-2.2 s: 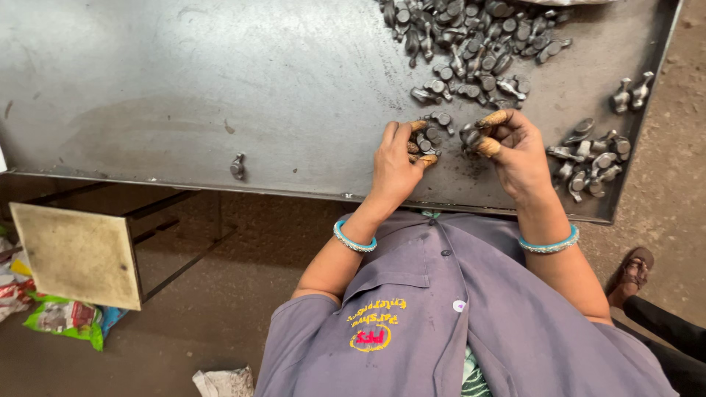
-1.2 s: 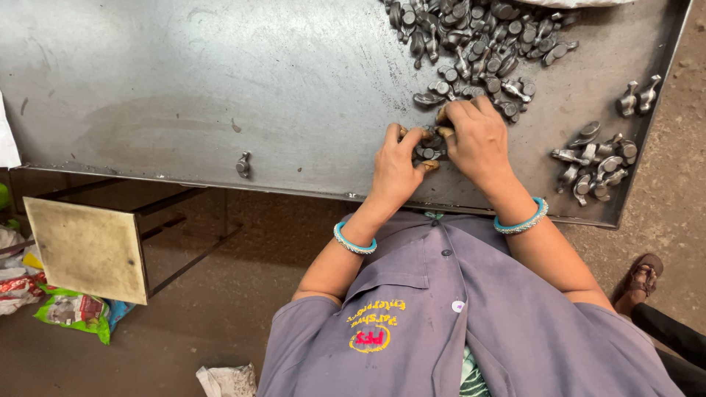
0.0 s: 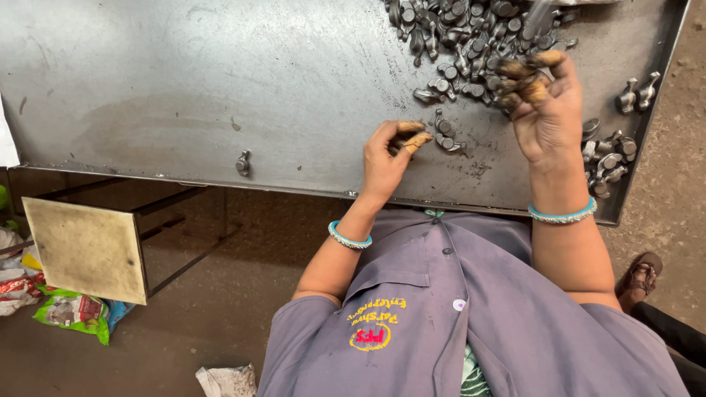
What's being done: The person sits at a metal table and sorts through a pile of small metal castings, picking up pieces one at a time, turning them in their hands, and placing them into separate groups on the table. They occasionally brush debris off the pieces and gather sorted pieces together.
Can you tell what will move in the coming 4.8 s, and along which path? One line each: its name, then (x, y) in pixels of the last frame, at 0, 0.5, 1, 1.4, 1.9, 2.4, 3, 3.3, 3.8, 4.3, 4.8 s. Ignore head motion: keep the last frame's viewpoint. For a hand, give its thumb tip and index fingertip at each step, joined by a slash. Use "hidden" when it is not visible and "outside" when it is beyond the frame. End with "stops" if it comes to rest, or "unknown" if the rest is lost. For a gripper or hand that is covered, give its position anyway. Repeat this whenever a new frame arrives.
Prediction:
small metal casting: (443, 125) (452, 117) (494, 140) (499, 134) hidden hidden hidden hidden hidden hidden hidden
small metal casting: (449, 144) (449, 144) (449, 144) (449, 144) (456, 136) (496, 134) hidden hidden hidden hidden hidden
small metal casting: hidden hidden hidden hidden hidden hidden (465, 131) (465, 144) (477, 152) (465, 158) hidden
left hand: (424, 139)/(418, 128) (415, 130)/(408, 107) (443, 114)/(455, 74) (433, 98)/(454, 68) (440, 85)/(457, 56) (461, 114)/(462, 87) (423, 20)/outside unknown
right hand: (530, 76)/(543, 63) (442, 127)/(464, 110) (507, 134)/(496, 123) (513, 131)/(515, 108) (446, 147)/(463, 127) (498, 128)/(486, 123) (445, 166)/(446, 138) (464, 171)/(463, 153) (476, 164)/(484, 143) (475, 152)/(471, 138) (458, 136)/(447, 130)

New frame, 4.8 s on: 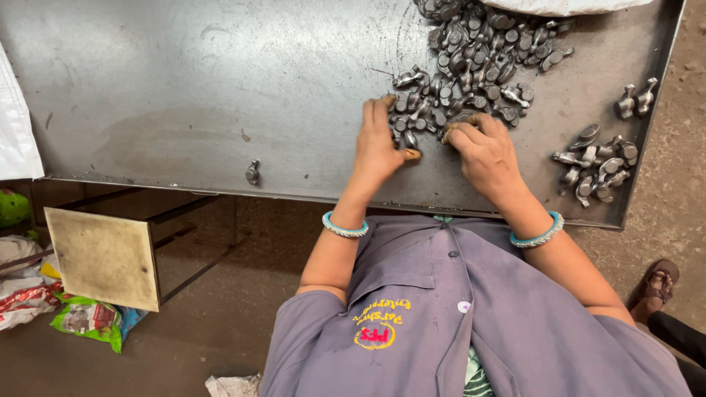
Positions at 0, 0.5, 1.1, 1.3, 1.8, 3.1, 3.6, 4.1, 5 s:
small metal casting: (452, 129) (479, 153) (467, 164) (476, 165) hidden hidden hidden hidden hidden
small metal casting: hidden hidden hidden hidden hidden (445, 129) (473, 161) (496, 146) hidden
small metal casting: hidden hidden hidden hidden hidden hidden hidden (455, 130) (480, 149)
left hand: (414, 150)/(390, 97) (447, 168)/(430, 125) (454, 172)/(453, 157) (453, 172)/(449, 148) (437, 161)/(429, 129) (429, 164)/(421, 132) (436, 163)/(434, 135) (446, 166)/(446, 140) (441, 163)/(438, 136)
right hand: (461, 144)/(449, 138) (493, 156)/(501, 140) (477, 165)/(473, 155) (486, 155)/(488, 147) (462, 156)/(470, 135) (468, 146)/(450, 125) (479, 166)/(488, 150) (508, 142)/(492, 137) (481, 155)/(481, 139)

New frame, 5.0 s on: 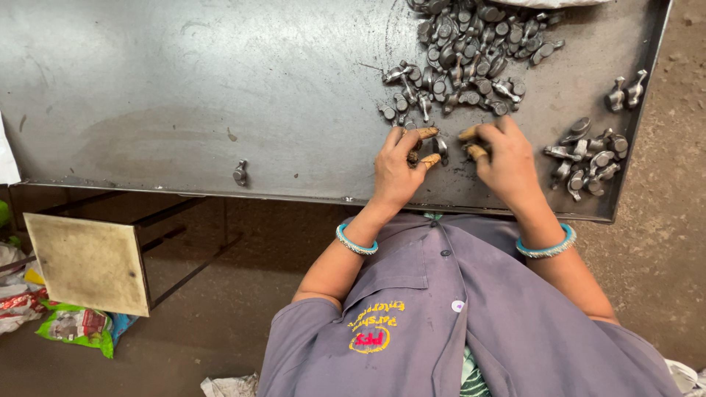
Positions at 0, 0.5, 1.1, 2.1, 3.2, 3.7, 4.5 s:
small metal casting: (471, 143) (469, 143) (477, 160) (505, 120) (663, 185) hidden hidden
small metal casting: (440, 147) (442, 145) (454, 144) (455, 147) (455, 147) (459, 153) (474, 146)
left hand: (432, 159)/(429, 131) (435, 162)/(430, 139) (446, 156)/(440, 133) (434, 156)/(430, 132) (384, 127)/(359, 89) (406, 131)/(390, 96) (422, 136)/(409, 104)
right hand: (473, 150)/(472, 133) (472, 150)/(483, 133) (486, 155)/(479, 143) (525, 111)/(507, 108) outside (466, 162)/(466, 139) (488, 144)/(485, 125)

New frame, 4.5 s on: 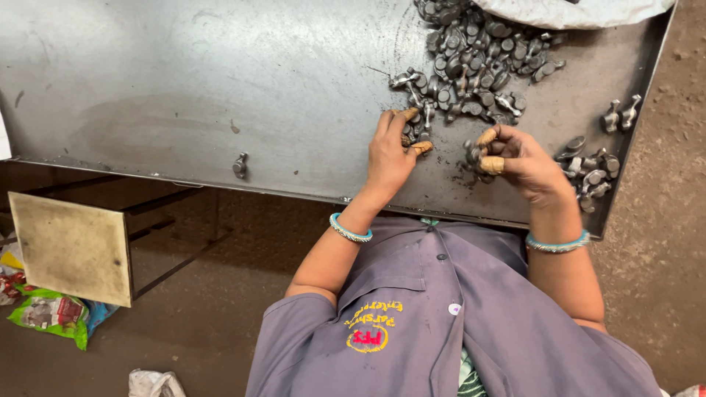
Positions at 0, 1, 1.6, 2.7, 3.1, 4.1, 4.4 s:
small metal casting: hidden hidden hidden (458, 171) (462, 147) (493, 162) (552, 98)
left hand: (422, 144)/(412, 111) (418, 143)/(411, 111) (414, 143)/(409, 110) (460, 156)/(459, 148) (439, 149)/(435, 143) (415, 130)/(443, 114) (360, 108)/(439, 99)
right hand: (486, 157)/(484, 137) (495, 149)/(490, 130) (472, 119)/(466, 103) (489, 151)/(490, 140) (489, 153)/(497, 132) (506, 161)/(500, 149) (536, 119)/(559, 93)

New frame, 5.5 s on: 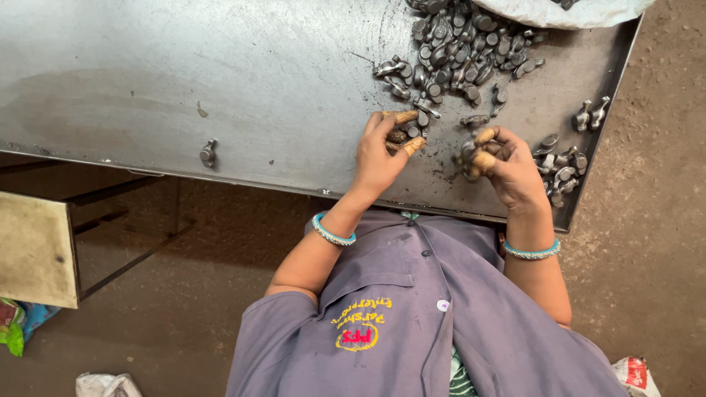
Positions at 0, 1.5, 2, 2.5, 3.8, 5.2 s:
small metal casting: hidden (427, 106) (439, 123) hidden hidden hidden
small metal casting: hidden hidden hidden (414, 132) (447, 149) (663, 232)
left hand: (416, 143)/(408, 118) (407, 148)/(395, 117) (407, 145)/(394, 117) (388, 104)/(385, 62) (391, 136)/(392, 104) (377, 110)/(377, 95)
right hand: (478, 155)/(481, 142) (455, 110)/(469, 89) (445, 117)/(460, 106) (439, 133)/(420, 109) (456, 150)/(454, 132) (650, 213)/(682, 216)

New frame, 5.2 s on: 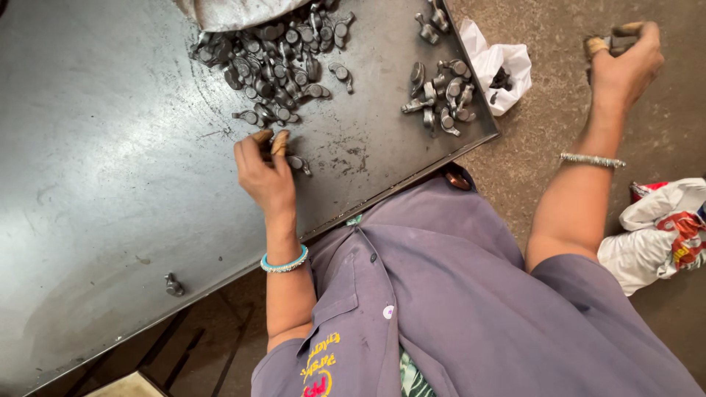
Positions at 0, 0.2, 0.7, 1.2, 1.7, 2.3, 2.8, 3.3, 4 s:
small metal casting: (618, 44) (544, 69) hidden hidden hidden hidden hidden hidden hidden
small metal casting: (299, 164) (299, 164) (322, 156) (326, 170) hidden hidden hidden hidden hidden
small metal casting: hidden hidden hidden hidden (317, 106) (374, 108) hidden hidden hidden
small metal casting: hidden hidden hidden hidden hidden (300, 111) (290, 113) (330, 120) (350, 27)
small metal casting: hidden hidden hidden (337, 186) (317, 152) stops
left hand: (280, 146)/(267, 136) (270, 159)/(264, 151) (312, 147)/(313, 142) (328, 143)/(328, 147) (304, 119)/(286, 87) (303, 131)/(288, 100) (302, 137)/(276, 108) (288, 151)/(269, 123) (302, 147)/(286, 135)
right hand: (593, 36)/(625, 16) (583, 44)/(618, 21) (367, 147)/(355, 119) (355, 144)/(353, 135) (327, 121)/(312, 99) (375, 100)/(363, 98) (319, 112)/(289, 96) (340, 124)/(329, 106) (357, 51)/(353, 24)

